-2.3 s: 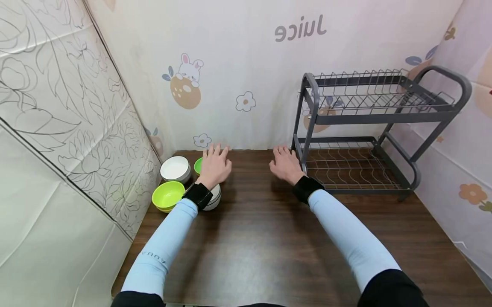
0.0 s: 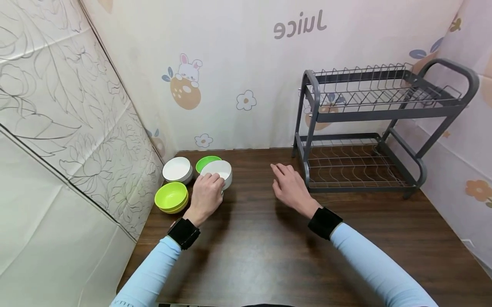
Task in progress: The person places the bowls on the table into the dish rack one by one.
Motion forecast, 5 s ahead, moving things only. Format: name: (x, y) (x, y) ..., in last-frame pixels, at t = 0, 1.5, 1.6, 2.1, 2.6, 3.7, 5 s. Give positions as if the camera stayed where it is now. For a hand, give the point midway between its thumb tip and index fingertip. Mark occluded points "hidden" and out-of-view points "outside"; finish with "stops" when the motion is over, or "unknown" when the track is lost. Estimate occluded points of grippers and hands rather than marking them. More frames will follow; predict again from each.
white ribbed bowl: (218, 172) (257, 166) (260, 165) (270, 164) (288, 162) (330, 149) (314, 143)
left hand: (229, 184) (263, 182) (265, 182) (274, 180) (288, 170) (310, 173) (317, 178)
right hand: (281, 173) (276, 180) (277, 181) (285, 183) (303, 178) (348, 162) (328, 143)

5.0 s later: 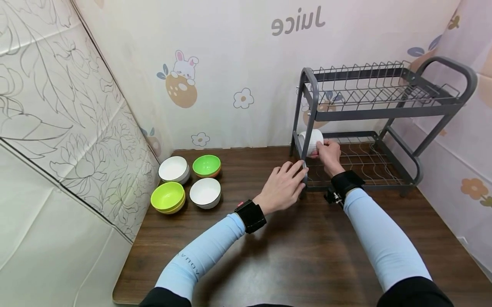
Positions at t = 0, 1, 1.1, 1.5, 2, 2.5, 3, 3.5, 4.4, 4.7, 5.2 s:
left hand: (315, 178) (314, 177) (313, 177) (313, 177) (313, 177) (313, 177) (305, 176) (271, 181) (199, 191) (192, 193) (188, 201)
right hand: (326, 142) (323, 142) (323, 142) (323, 142) (323, 144) (324, 143) (331, 142) (321, 159) (307, 172) stops

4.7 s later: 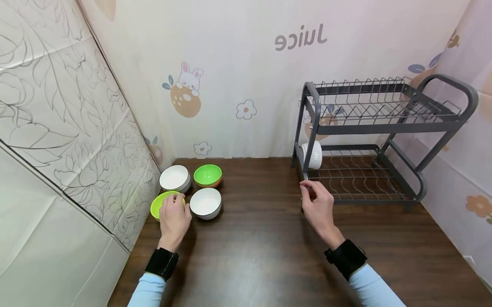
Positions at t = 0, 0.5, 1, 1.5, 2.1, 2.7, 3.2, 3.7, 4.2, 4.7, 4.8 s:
lime green bowl: (162, 204) (167, 202) (167, 202) (165, 196) (185, 179) (212, 173) (232, 171) (250, 171) (264, 173) (270, 174) (271, 175)
left hand: (192, 202) (187, 210) (186, 213) (182, 207) (202, 194) (226, 189) (244, 188) (259, 188) (271, 192) (276, 194) (277, 193)
right hand: (310, 185) (309, 188) (309, 188) (309, 188) (309, 189) (307, 189) (305, 189) (290, 191) (284, 192) stops

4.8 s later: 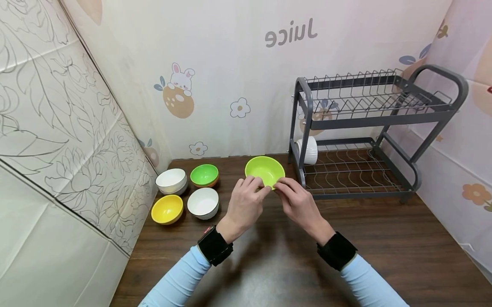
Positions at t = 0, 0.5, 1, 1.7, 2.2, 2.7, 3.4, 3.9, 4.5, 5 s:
lime green bowl: (265, 171) (273, 171) (289, 170) (306, 168) (318, 164) (330, 151) (329, 146) stops
left hand: (273, 190) (281, 189) (287, 184) (295, 186) (298, 189) (303, 190) (309, 192) stops
right hand: (283, 191) (290, 188) (305, 187) (327, 184) (339, 180) (350, 165) (347, 148) (343, 150) stops

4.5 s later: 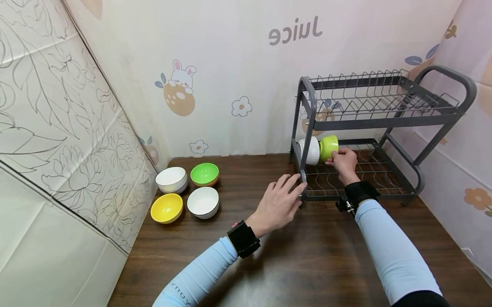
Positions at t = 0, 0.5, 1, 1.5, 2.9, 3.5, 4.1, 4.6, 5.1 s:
white bowl with dark rim: (203, 202) (203, 202) (203, 202) (203, 202) (203, 202) (203, 198) (203, 199) (205, 197) (211, 192)
right hand: (342, 151) (343, 151) (344, 151) (347, 148) (318, 189) (308, 192) stops

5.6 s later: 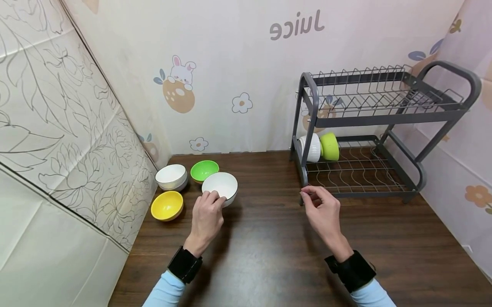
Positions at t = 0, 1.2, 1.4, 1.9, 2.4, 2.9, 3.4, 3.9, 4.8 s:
white bowl with dark rim: (220, 187) (249, 178) (254, 176) (262, 175) (273, 174) (280, 174) (286, 173) (301, 170) (333, 160)
left hand: (229, 202) (257, 194) (262, 193) (270, 192) (280, 192) (288, 194) (292, 191) (300, 180) (305, 181)

